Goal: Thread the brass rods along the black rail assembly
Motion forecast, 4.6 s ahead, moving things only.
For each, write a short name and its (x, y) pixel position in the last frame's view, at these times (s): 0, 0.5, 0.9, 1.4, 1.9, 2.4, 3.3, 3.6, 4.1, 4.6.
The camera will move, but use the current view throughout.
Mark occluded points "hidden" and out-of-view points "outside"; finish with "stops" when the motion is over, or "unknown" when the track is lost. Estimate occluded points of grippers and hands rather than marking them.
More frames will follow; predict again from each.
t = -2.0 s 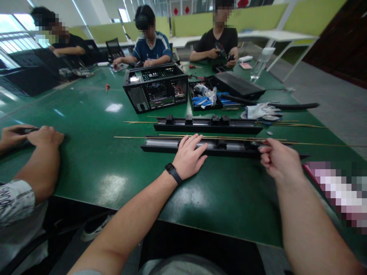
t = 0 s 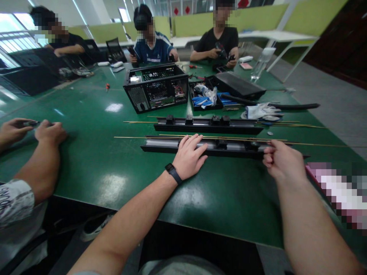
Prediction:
long thin brass rod: (228, 139) (226, 138) (226, 138) (226, 139) (226, 138) (226, 139) (224, 139) (223, 138) (221, 138) (219, 138)

